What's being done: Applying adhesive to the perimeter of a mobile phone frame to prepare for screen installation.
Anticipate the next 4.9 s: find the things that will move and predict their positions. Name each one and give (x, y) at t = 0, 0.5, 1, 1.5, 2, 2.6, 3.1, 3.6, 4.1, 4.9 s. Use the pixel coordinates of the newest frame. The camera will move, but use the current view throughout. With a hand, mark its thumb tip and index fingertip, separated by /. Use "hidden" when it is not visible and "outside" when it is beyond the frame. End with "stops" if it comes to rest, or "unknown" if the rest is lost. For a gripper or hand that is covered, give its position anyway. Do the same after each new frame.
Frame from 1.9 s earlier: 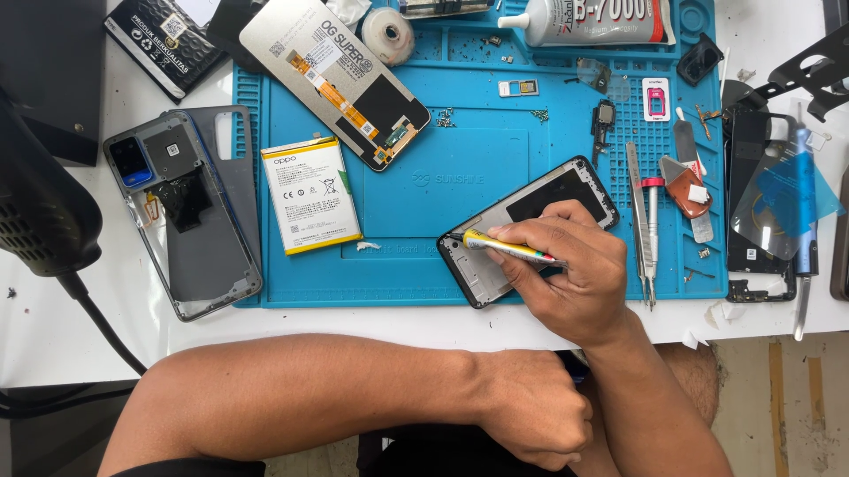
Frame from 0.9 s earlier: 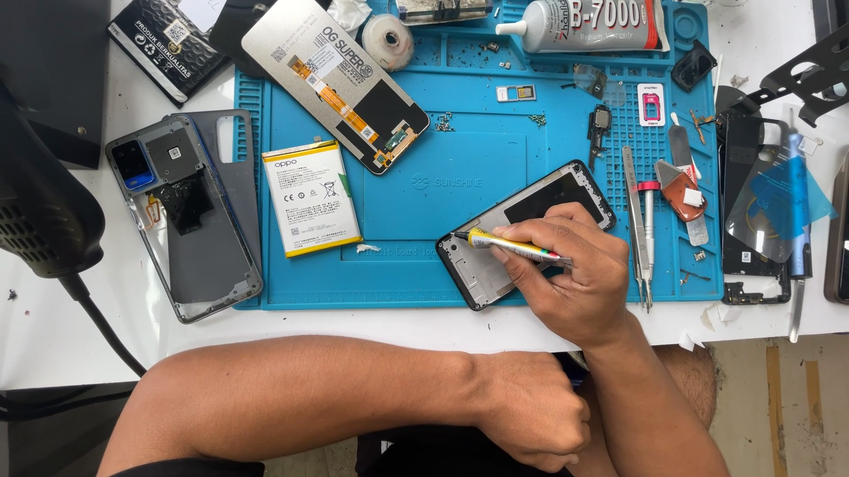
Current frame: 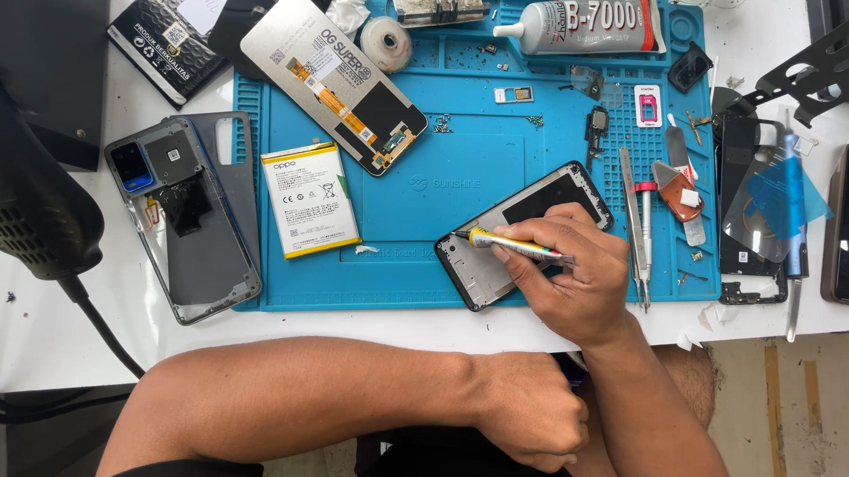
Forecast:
small glue tube with yellow collar: (517, 245) (523, 243) (528, 241) (536, 238) (542, 234) (552, 229) (558, 227) (567, 223) (575, 219) (586, 216)
right hand: (495, 246)/(506, 229) (500, 243)/(509, 228) (505, 239)/(516, 225) (514, 234)/(523, 224) (522, 229)/(531, 218) (532, 221)/(541, 217) (539, 218)/(547, 211) (546, 214)/(552, 212) (557, 211)/(562, 207) (567, 206)/(573, 206)

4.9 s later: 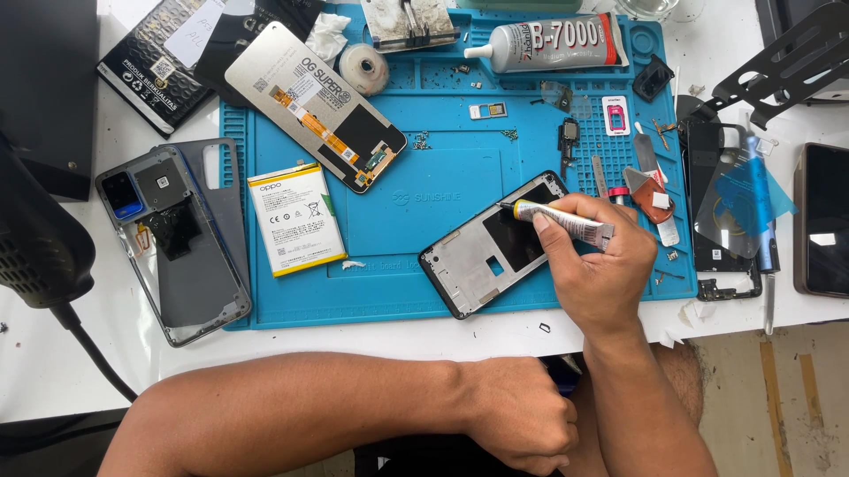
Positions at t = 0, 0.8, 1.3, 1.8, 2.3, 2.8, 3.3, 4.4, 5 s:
small glue tube with yellow collar: (560, 220) (569, 213) (574, 210) (610, 207) (583, 209) (579, 208) (581, 205) (583, 205) (590, 202)
right hand: (541, 212)/(547, 211) (551, 202)/(555, 205) (555, 200)/(561, 198) (581, 201)/(598, 188) (559, 206)/(568, 190) (556, 203)/(563, 190) (559, 201)/(566, 189) (560, 200)/(569, 190) (568, 195)/(575, 188)

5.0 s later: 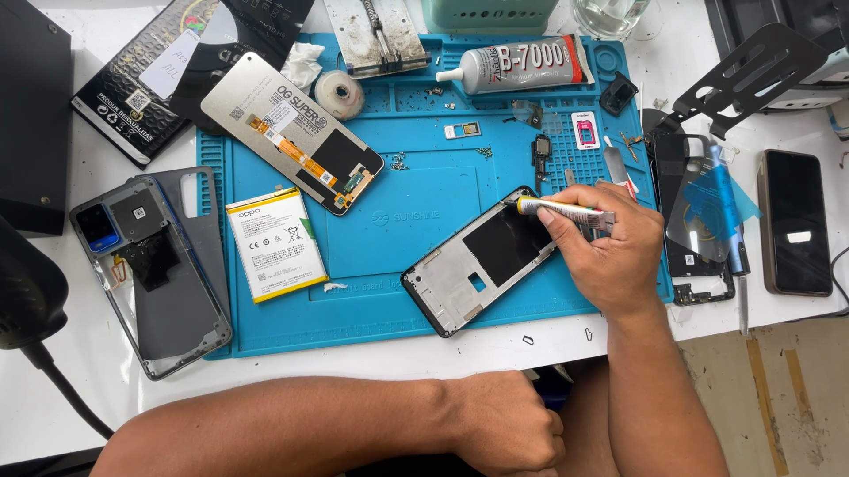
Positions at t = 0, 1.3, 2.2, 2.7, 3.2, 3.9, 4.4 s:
small glue tube with yellow collar: (562, 212) (571, 207) (579, 201) (583, 201) stops
right hand: (541, 206)/(547, 199) (551, 202)/(560, 199) (559, 196)/(569, 187) (563, 194)/(572, 185) (563, 193)/(574, 184) (565, 194)/(577, 188) (569, 196)/(580, 189)

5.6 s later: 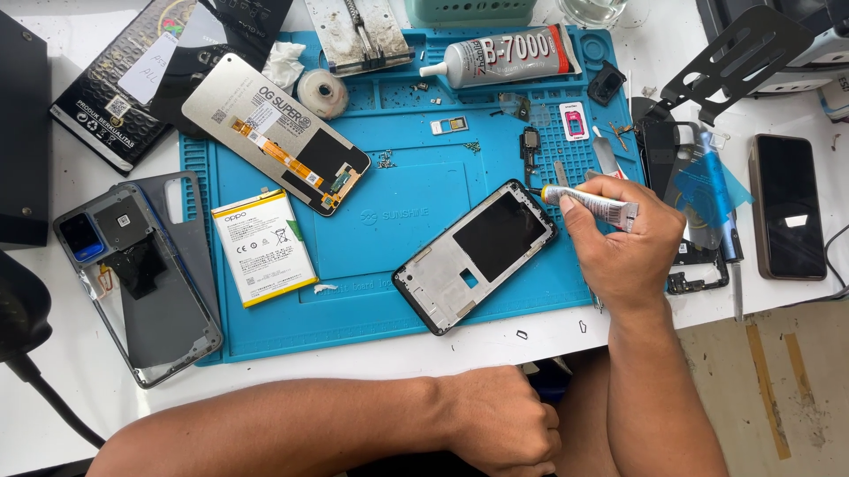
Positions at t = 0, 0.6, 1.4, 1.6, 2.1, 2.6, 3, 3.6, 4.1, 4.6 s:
small glue tube with yellow collar: (586, 204) (589, 207) (600, 210) (616, 222) (609, 235) stops
right hand: (567, 195)/(578, 190) (568, 196)/(577, 194) (580, 199)/(590, 191) (593, 210)/(610, 205) (588, 223)/(602, 218) (586, 223)/(600, 217) (588, 225)/(603, 220) stops

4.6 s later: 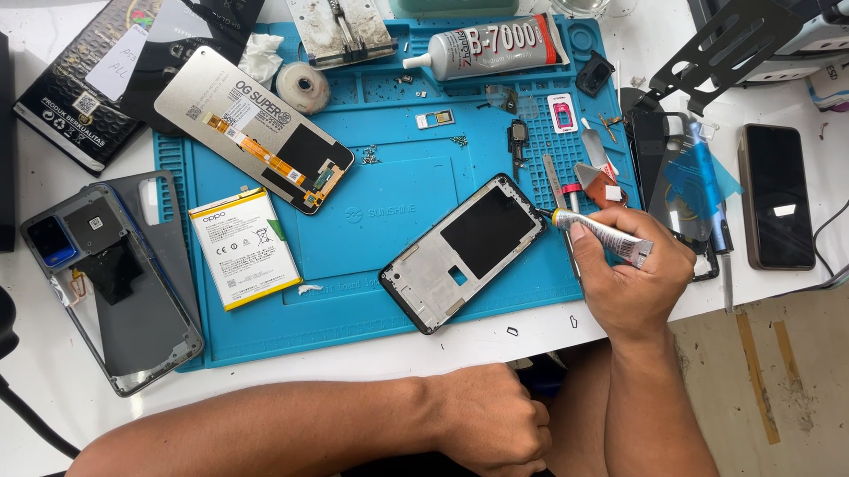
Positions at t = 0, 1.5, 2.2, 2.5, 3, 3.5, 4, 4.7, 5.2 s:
small glue tube with yellow collar: (598, 235) (601, 241) (603, 244) (604, 247) (626, 248) (607, 256) (467, 268) (453, 272) (443, 266)
left hand: (544, 467)/(524, 438) (541, 463)/(524, 437) (541, 464)/(523, 436) (541, 464)/(523, 435) (542, 462)/(522, 436) (539, 456)/(521, 434) (530, 408)/(521, 416) (515, 456)/(502, 442) (512, 453)/(495, 435)
right hand: (577, 220)/(590, 218) (581, 223)/(594, 225) (584, 227)/(594, 231) (585, 229)/(597, 229) (600, 231)/(616, 227) (579, 262)/(602, 236) (448, 279)/(448, 254) (436, 281)/(446, 256) (427, 271)/(431, 254)

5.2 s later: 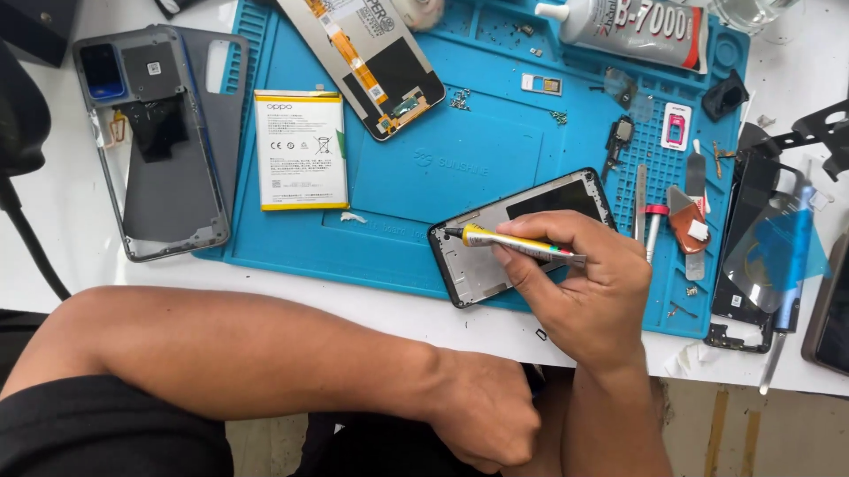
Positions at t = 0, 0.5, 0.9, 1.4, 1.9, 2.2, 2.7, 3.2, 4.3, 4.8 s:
small glue tube with yellow collar: (519, 245) (506, 245) (504, 245) (504, 247) (503, 247) (504, 248) (505, 252) (507, 253) (512, 265) (513, 270)
right hand: (498, 244)/(511, 228) (484, 244)/(497, 226) (479, 245)/(494, 228) (480, 246)/(494, 233) (479, 244)/(494, 229) (480, 246)/(494, 233) (481, 250)/(491, 239) (483, 251)/(491, 243) (486, 264)/(499, 252) (487, 269)/(501, 260)

